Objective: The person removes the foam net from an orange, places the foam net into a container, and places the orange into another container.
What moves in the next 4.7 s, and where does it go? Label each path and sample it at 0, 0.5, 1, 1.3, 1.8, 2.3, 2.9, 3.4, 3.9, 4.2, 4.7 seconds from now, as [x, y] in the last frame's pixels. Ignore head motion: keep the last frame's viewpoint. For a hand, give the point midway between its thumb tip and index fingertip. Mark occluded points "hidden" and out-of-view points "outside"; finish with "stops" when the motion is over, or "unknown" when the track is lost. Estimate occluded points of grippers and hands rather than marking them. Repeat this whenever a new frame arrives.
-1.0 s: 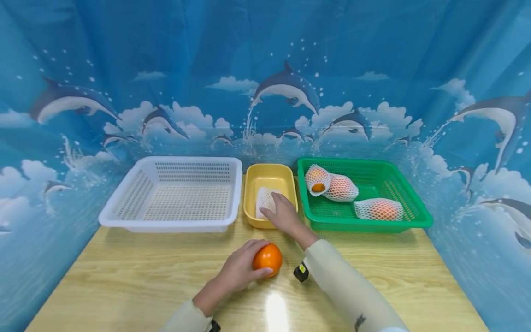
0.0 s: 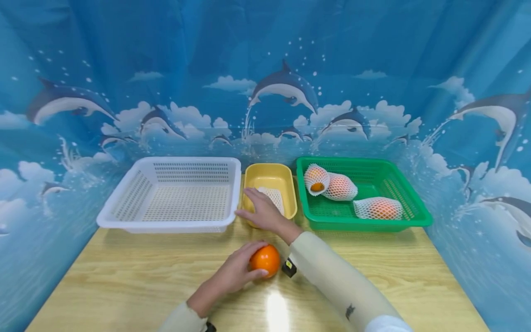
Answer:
orange: [265, 261] [264, 260] [262, 259] [257, 250] [252, 240] [226, 213] [212, 203] [182, 195] [169, 200] [160, 206] [152, 210]
left hand: [266, 258] [265, 257] [262, 257] [256, 248] [239, 236] [212, 207] [196, 198] [173, 192] [161, 197] [155, 204] [147, 209]

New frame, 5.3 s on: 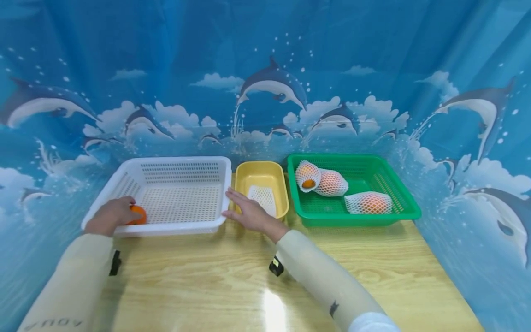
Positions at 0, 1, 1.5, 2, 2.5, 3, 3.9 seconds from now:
left hand: [133, 211] [164, 192] [205, 192] [249, 196] [273, 204] [285, 201] [306, 206]

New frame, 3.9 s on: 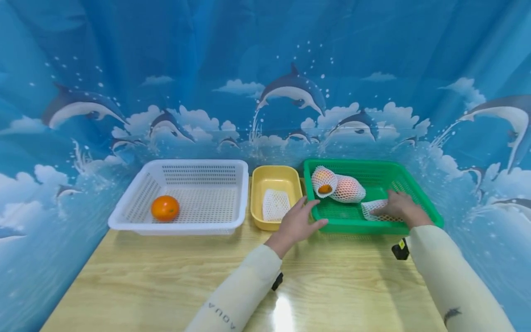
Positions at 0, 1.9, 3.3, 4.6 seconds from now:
orange: [390, 211] [388, 211] [354, 201] [321, 200]
white foam net: [378, 210] [379, 209] [351, 198] [319, 198]
left hand: [323, 210] [323, 212] [323, 211] [306, 193]
right hand: [380, 199] [382, 209] [353, 197] [315, 198]

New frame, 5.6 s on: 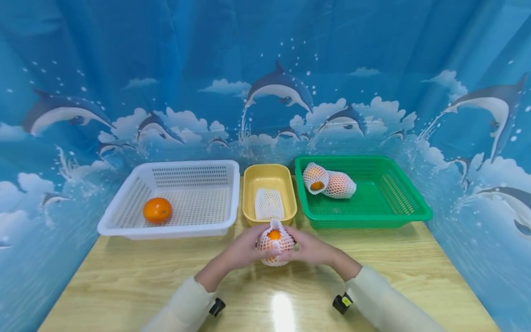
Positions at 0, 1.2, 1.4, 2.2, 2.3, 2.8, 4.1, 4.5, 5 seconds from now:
orange: [275, 245] [273, 258] [273, 258] [273, 259] [272, 260] stops
white foam net: [275, 244] [273, 257] [273, 258] stops
left hand: [280, 241] [270, 250] [268, 253] [270, 253] [270, 253] [268, 252] [268, 253] [266, 253] [264, 251]
right hand: [274, 241] [270, 256] [270, 257] [269, 256] [267, 257] [267, 259] [270, 253] [267, 257] [265, 260]

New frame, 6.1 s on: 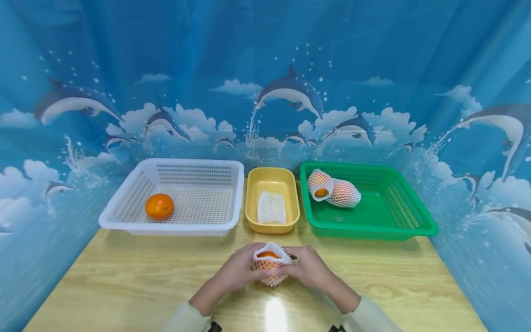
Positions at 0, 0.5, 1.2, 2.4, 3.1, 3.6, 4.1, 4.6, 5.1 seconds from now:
left hand: [271, 261] [267, 263] [269, 263] [268, 267] [266, 267] [270, 268] [264, 267] [259, 265] [268, 267]

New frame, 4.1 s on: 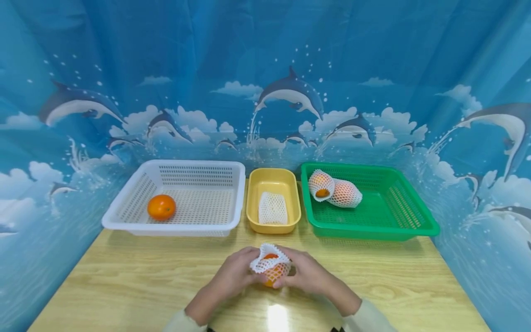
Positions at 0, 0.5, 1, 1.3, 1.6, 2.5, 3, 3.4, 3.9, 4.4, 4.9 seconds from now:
white foam net: [270, 262] [271, 261] [271, 260] [271, 261] [270, 260] [268, 266] [273, 256] [274, 229] [271, 209] [266, 194] [266, 200]
right hand: [272, 265] [270, 269] [274, 266] [279, 268] [276, 267] [281, 261] [284, 255] [283, 241] [277, 223] [272, 204] [273, 198]

